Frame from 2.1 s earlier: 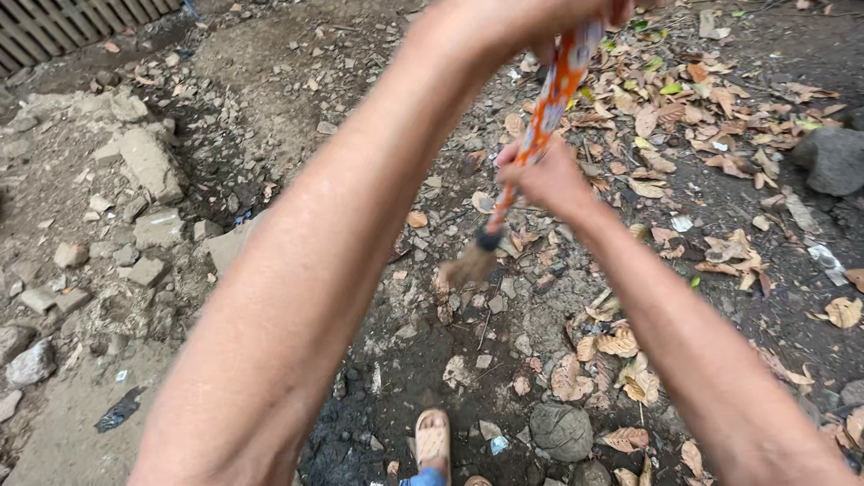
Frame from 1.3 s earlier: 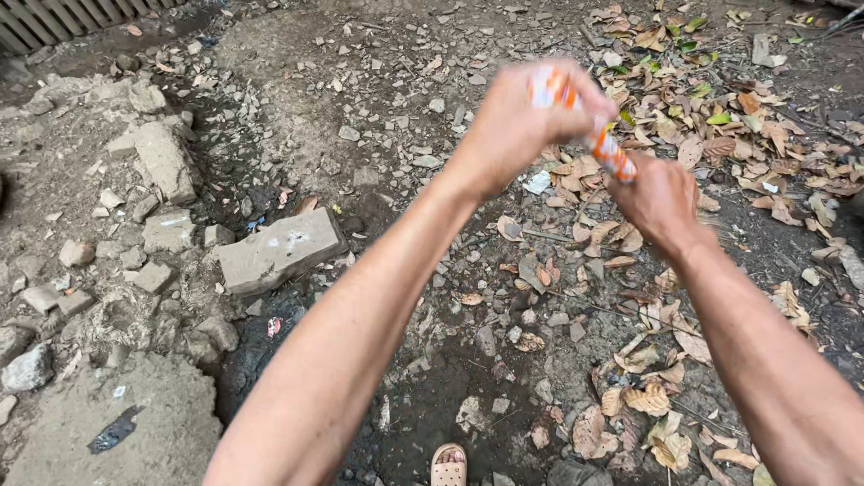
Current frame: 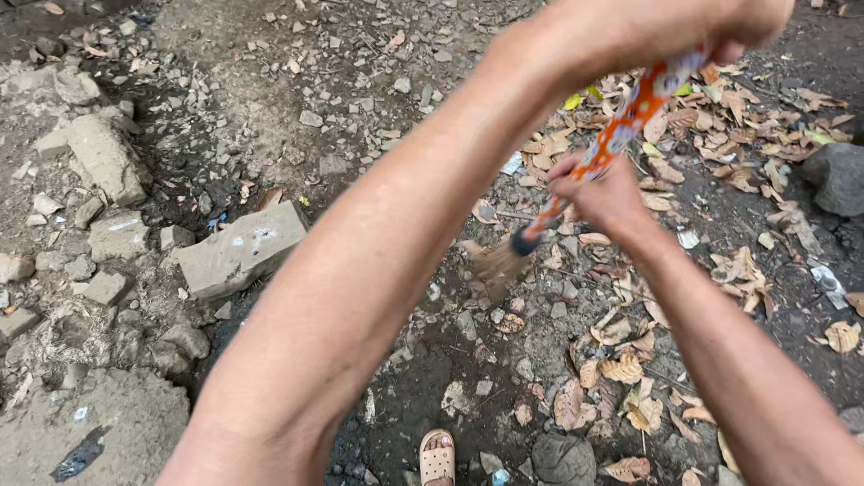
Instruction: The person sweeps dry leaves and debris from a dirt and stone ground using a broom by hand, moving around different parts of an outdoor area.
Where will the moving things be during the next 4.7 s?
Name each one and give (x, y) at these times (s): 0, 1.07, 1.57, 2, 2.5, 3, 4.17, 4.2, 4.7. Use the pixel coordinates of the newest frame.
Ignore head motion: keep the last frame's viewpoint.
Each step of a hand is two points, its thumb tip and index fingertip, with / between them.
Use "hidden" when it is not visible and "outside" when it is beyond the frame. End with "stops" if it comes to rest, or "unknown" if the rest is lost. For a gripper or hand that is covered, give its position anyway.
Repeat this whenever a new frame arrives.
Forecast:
broom with orange patterned handle: (583, 173) (448, 128) (519, 86) outside (463, 68) outside outside outside (570, 51)
pile of dry leaves: (702, 142) (702, 142) (702, 142) outside outside outside outside outside (633, 3)
left hand: (751, 36)/(723, 47) outside (520, 55)/(523, 41) outside (510, 7)/outside outside outside outside outside
right hand: (555, 187)/(551, 181) (427, 155)/(429, 150) (511, 119)/(518, 117) outside (448, 91)/(451, 82) outside (485, 17)/(480, 10) (479, 27)/(475, 21) (562, 84)/(559, 79)

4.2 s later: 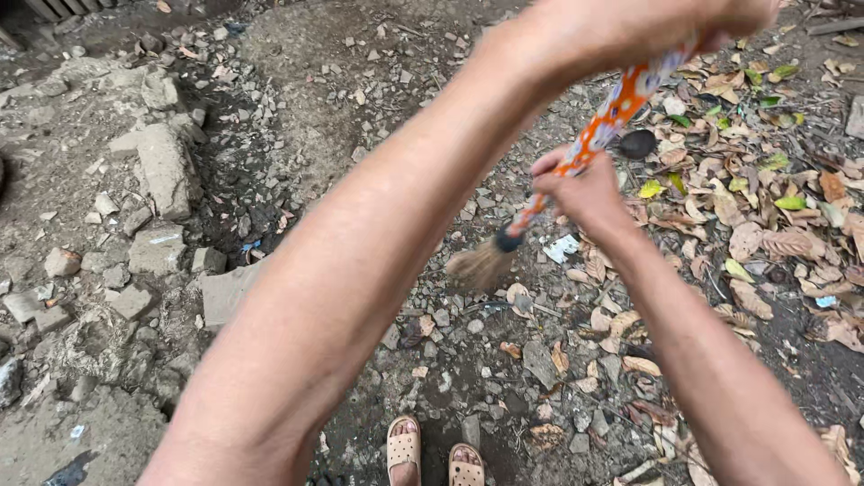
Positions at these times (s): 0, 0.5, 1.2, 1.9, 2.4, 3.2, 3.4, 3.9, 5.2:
broom with orange patterned handle: (570, 165) (651, 236) (492, 255) (523, 203) (621, 220) (661, 268) (738, 226) (687, 132) (641, 31)
pile of dry leaves: (749, 216) (752, 227) (699, 254) (699, 254) (728, 246) (790, 231) (796, 241) (765, 238) (765, 238)
left hand: (748, 18)/(705, 49) (666, 207)/(671, 197) (633, 185)/(616, 172) (673, 68)/(621, 116) (672, 199)/(665, 187) (744, 252)/(744, 239) (755, 236)/(756, 224) outside/(854, 37) outside
right hand: (540, 183)/(536, 174) (634, 242)/(633, 235) (456, 271)/(464, 270) (503, 211)/(502, 201) (595, 230)/(596, 220) (634, 264)/(635, 259) (711, 230)/(723, 231) (646, 150)/(646, 143) (608, 64)/(608, 59)

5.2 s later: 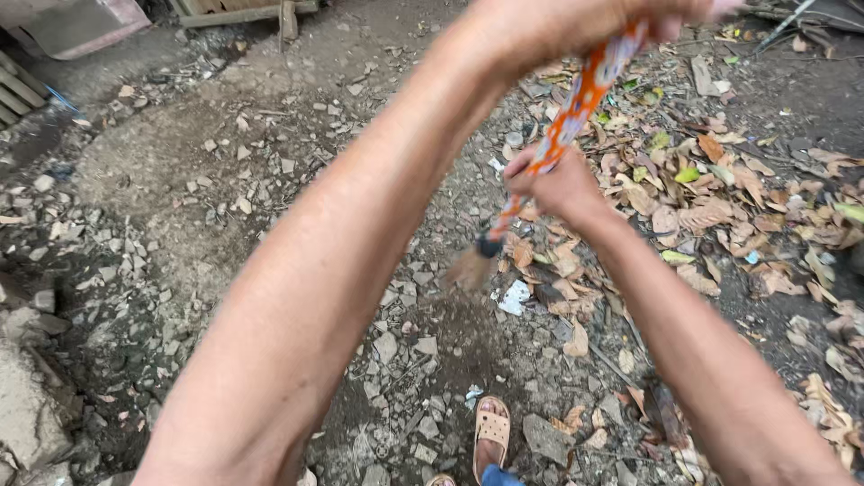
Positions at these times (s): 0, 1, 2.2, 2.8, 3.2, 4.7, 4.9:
broom with orange patterned handle: (543, 162) (620, 90) (612, 33) (565, 61) outside outside outside
pile of dry leaves: (661, 209) (661, 209) (661, 209) (630, 73) (617, 56) outside outside
right hand: (512, 180)/(510, 175) (598, 110)/(596, 104) (590, 52)/(587, 45) (564, 98)/(570, 103) (633, 15)/(641, 13) outside outside

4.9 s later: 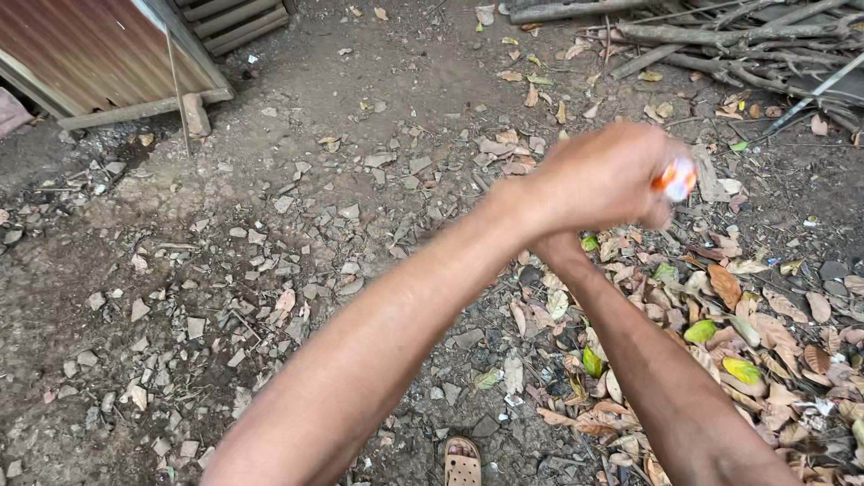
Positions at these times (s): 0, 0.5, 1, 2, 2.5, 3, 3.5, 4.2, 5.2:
broom with orange patterned handle: (594, 216) (681, 197) (633, 183) (581, 277) (718, 282) (474, 213) (500, 215) (507, 69) outside
pile of dry leaves: (689, 331) (680, 335) (694, 390) (694, 390) (688, 418) (705, 321) stops
left hand: (657, 215)/(660, 192) (663, 160)/(664, 151) (853, 99)/(820, 92) (859, 205)/(811, 194) (722, 281)/(706, 267) (604, 68)/(586, 84) (539, 198)/(521, 183) outside outside
right hand: (522, 221)/(535, 190) (677, 203)/(678, 198) (597, 202)/(594, 194) (545, 278)/(544, 272) (711, 277)/(718, 265) (458, 226)/(457, 216) (496, 222)/(492, 223) (486, 110)/(492, 96) (580, 22)/(582, 15)

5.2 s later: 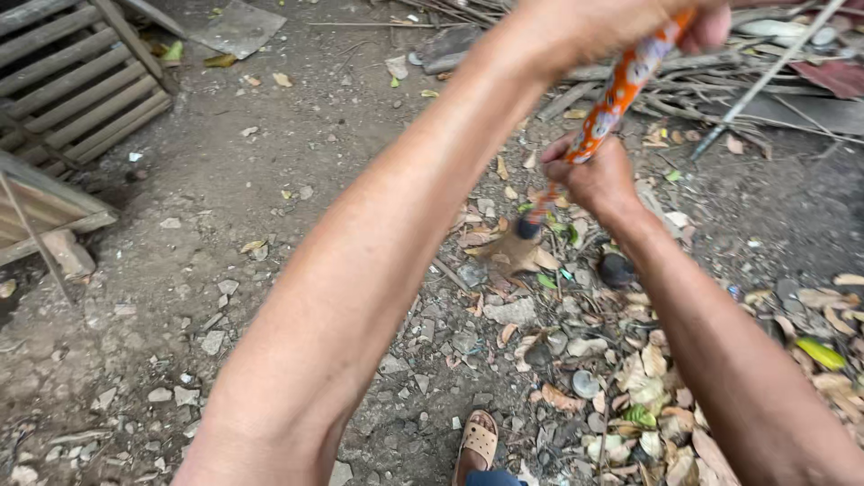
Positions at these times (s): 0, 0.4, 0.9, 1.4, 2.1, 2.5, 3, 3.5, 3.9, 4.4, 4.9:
broom with orange patterned handle: (578, 153) (560, 187) (673, 85) (512, 50) (615, 19) (605, 130) (775, 113) outside outside outside outside
pile of dry leaves: (675, 385) (675, 385) (649, 208) (581, 143) (566, 135) (716, 404) (716, 404) (716, 404) (716, 404) (716, 404) (860, 420)
left hand: outside/(715, 37) (638, 162)/(648, 133) outside outside outside (820, 11)/(771, 33) outside unknown
right hand: (546, 170)/(546, 161) (532, 205)/(532, 197) (664, 124)/(683, 121) (473, 84)/(476, 76) (628, 76)/(636, 68) (577, 165)/(579, 157) (734, 155)/(746, 146) outside outside outside outside

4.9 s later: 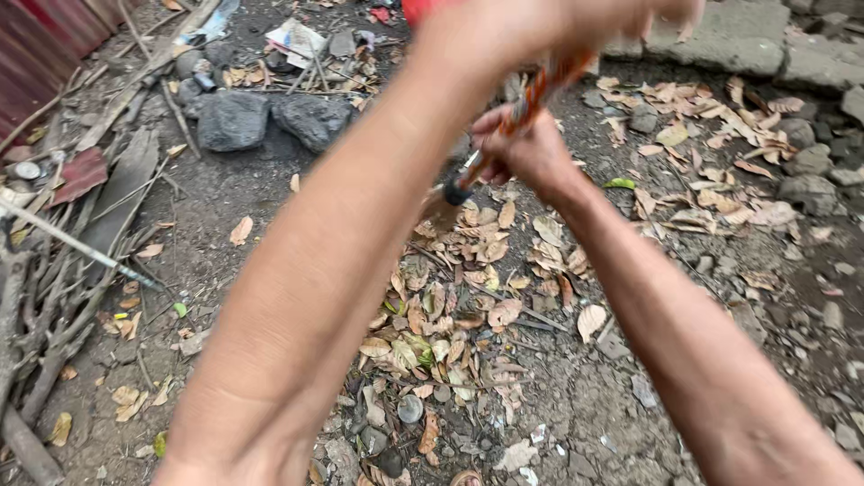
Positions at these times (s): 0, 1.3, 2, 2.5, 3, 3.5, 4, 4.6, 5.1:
broom with orange patterned handle: (510, 126) (767, 68) outside outside outside outside outside outside outside
pile of dry leaves: (412, 297) (390, 239) stops
right hand: (480, 141)/(479, 131) (731, 97)/(725, 90) (808, 219)/(803, 216) (820, 83)/(811, 75) (859, 145)/(858, 129) (731, 43)/(723, 34) outside outside outside

